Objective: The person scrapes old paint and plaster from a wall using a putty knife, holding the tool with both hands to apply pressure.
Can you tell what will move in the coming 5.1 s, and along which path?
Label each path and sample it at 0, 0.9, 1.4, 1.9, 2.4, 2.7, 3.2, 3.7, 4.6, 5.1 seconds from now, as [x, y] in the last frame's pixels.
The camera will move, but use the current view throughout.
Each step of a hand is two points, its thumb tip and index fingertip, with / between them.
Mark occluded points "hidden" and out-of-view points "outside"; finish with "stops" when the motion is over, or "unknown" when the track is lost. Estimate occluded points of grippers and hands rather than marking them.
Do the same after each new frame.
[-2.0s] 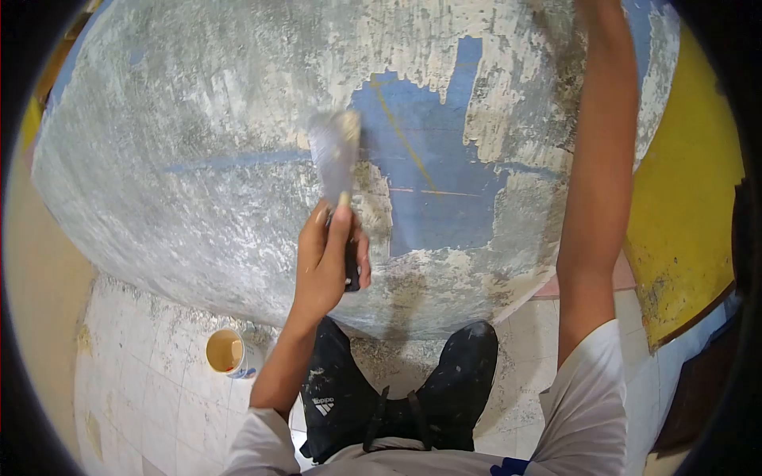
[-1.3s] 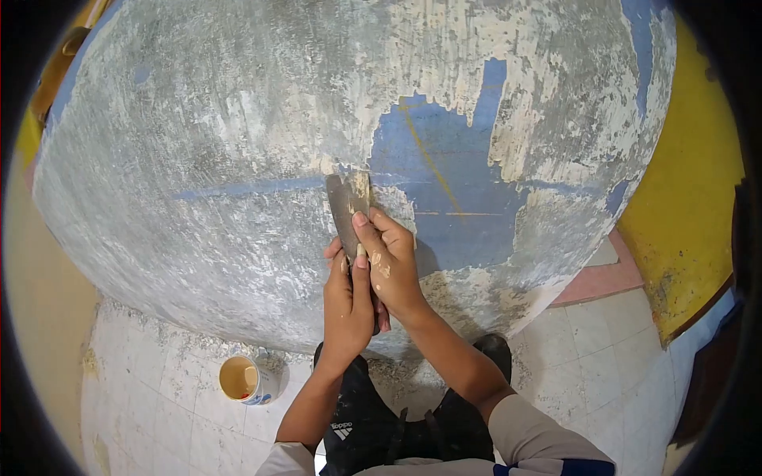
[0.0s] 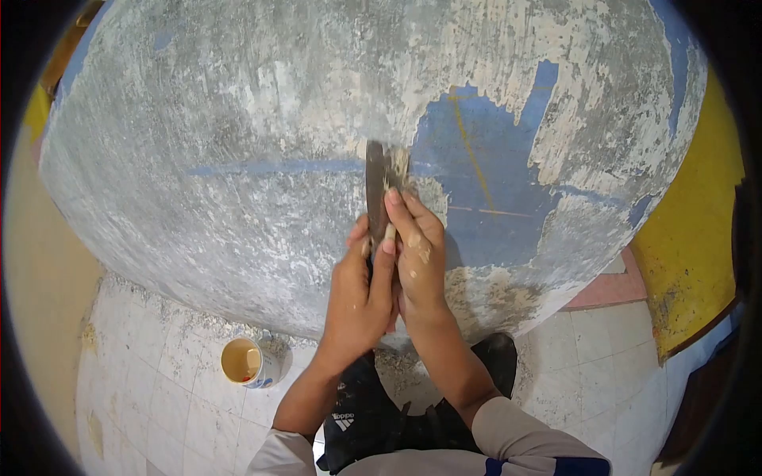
metal putty knife with black handle: [383, 224] [387, 235] [393, 218] [390, 232] [392, 240] [392, 232] [414, 158] [386, 231] [398, 206] [383, 200]
left hand: [389, 241]/[393, 228] [399, 249]/[411, 247] [398, 236]/[403, 217] [394, 246]/[402, 238] [398, 256]/[402, 244] [398, 245]/[404, 238] [421, 173]/[424, 151] [393, 246]/[409, 243] [405, 221]/[418, 231] [390, 215]/[402, 234]
right hand: [397, 188]/[373, 208] [400, 201]/[377, 218] [406, 182]/[384, 203] [403, 196]/[381, 214] [404, 205]/[382, 223] [406, 196]/[384, 217] [433, 117]/[402, 144] [402, 196]/[381, 213] [411, 165]/[391, 183] [404, 155]/[377, 177]

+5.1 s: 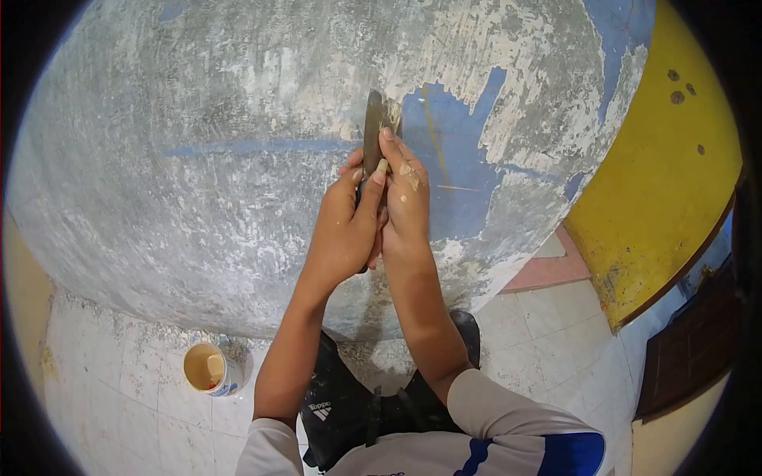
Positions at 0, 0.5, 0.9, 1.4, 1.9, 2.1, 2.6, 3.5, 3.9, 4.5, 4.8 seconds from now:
metal putty knife with black handle: [373, 167] [379, 167] [375, 180] [379, 161] [387, 159] [374, 178] [423, 145] [402, 312] [413, 230] [391, 215] [413, 184]
left hand: [381, 177]/[387, 195] [389, 172]/[393, 191] [383, 183]/[388, 201] [389, 168]/[393, 172] [397, 166]/[395, 156] [381, 191]/[385, 194] [433, 167]/[431, 158] [393, 277]/[397, 275] [419, 178]/[436, 184] [401, 170]/[407, 183] [423, 130]/[428, 150]
right hand: [391, 131]/[367, 149] [397, 129]/[373, 144] [391, 141]/[368, 158] [396, 123]/[374, 140] [407, 119]/[378, 141] [391, 145]/[370, 160] [442, 112]/[419, 124] [403, 325]/[393, 310] [407, 242]/[396, 215] [391, 219]/[377, 216] [414, 187]/[400, 183]

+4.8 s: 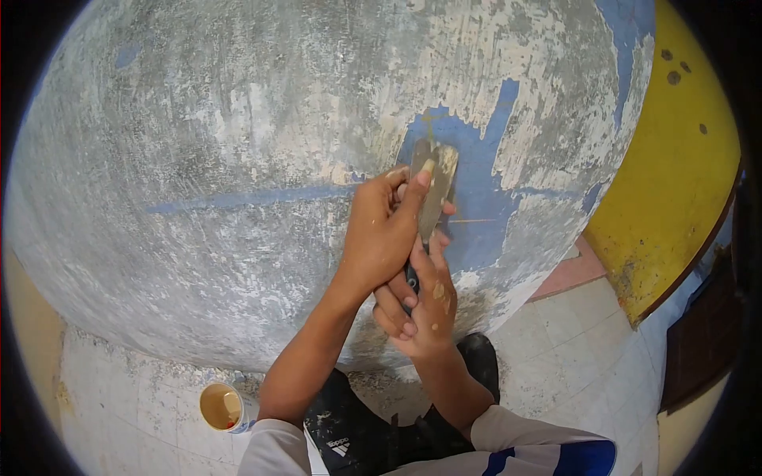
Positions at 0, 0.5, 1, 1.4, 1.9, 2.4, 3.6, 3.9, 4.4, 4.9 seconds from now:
metal putty knife with black handle: [421, 233] [410, 253] [405, 262] [403, 265] [399, 270] [404, 258] [434, 207] [407, 258] [446, 186] [412, 253]
left hand: [429, 169]/[436, 188] [413, 198]/[424, 218] [407, 204]/[420, 227] [412, 201]/[418, 224] [405, 206]/[415, 228] [412, 195]/[418, 220] [440, 130]/[442, 158] [413, 189]/[421, 213] [451, 111]/[453, 144] [421, 173]/[424, 202]
right hand: [423, 236]/[406, 233] [407, 262]/[392, 260] [399, 265]/[393, 266] [403, 266]/[386, 265] [400, 272]/[377, 259] [404, 260]/[384, 261] [437, 207]/[409, 214] [412, 252]/[396, 274] [451, 177]/[423, 192] [410, 249]/[395, 266]

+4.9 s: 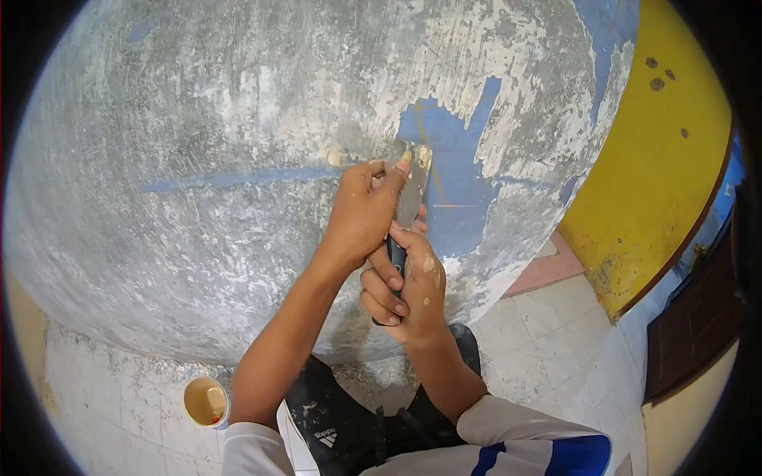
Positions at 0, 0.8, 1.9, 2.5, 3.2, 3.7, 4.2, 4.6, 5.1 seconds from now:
metal putty knife with black handle: [404, 226] [412, 203] [411, 200] [447, 147] [414, 199] [414, 215] [420, 204] [429, 199] [427, 190]
left hand: [412, 154]/[413, 182] [415, 140]/[417, 172] [415, 144]/[410, 170] [448, 86]/[439, 118] [422, 132]/[422, 162] [418, 152]/[420, 174] [427, 131]/[423, 158] [433, 130]/[429, 157] [433, 119]/[432, 145]
right hand: [402, 221]/[389, 236] [405, 200]/[396, 215] [410, 195]/[391, 208] [451, 139]/[425, 137] [418, 190]/[396, 204] [415, 208]/[406, 222] [423, 191]/[410, 200] [431, 192]/[423, 208] [431, 179]/[417, 180]

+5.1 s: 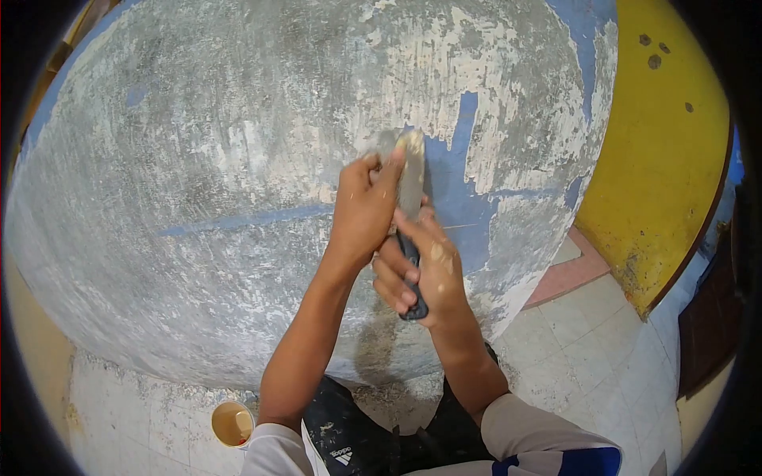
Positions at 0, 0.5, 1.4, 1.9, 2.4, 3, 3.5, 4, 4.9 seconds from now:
metal putty knife with black handle: [407, 219] [471, 394] [405, 341] [403, 324] [402, 341] [406, 311] [406, 338] [415, 291] [412, 304]
left hand: [405, 149]/[412, 173] [334, 420]/[328, 431] [402, 316]/[411, 320] [397, 297]/[403, 304] [399, 314]/[407, 321] [405, 282]/[411, 288] [403, 310]/[409, 316] [417, 254]/[423, 265] [412, 264]/[418, 275]
right hand: [407, 209]/[394, 211] [478, 405]/[473, 389] [411, 349]/[402, 337] [408, 331]/[396, 319] [405, 347]/[395, 335] [412, 322]/[396, 312] [411, 344]/[398, 331] [422, 299]/[404, 288] [417, 309]/[400, 301]

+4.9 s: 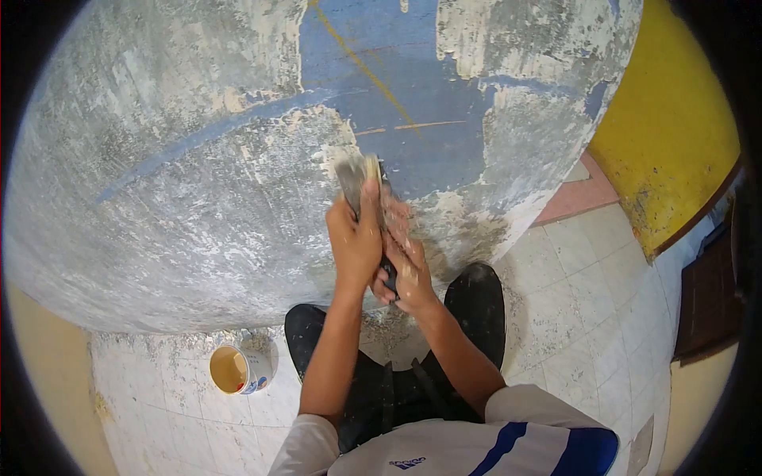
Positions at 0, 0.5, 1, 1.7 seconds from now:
metal putty knife with black handle: [379, 231] [376, 269] [378, 245] [372, 241]
left hand: [372, 178]/[385, 192] [368, 226]/[381, 235] [371, 194]/[385, 208] [364, 187]/[377, 204]
right hand: [388, 237]/[367, 226] [384, 272]/[370, 273] [389, 250]/[370, 251] [383, 246]/[366, 255]

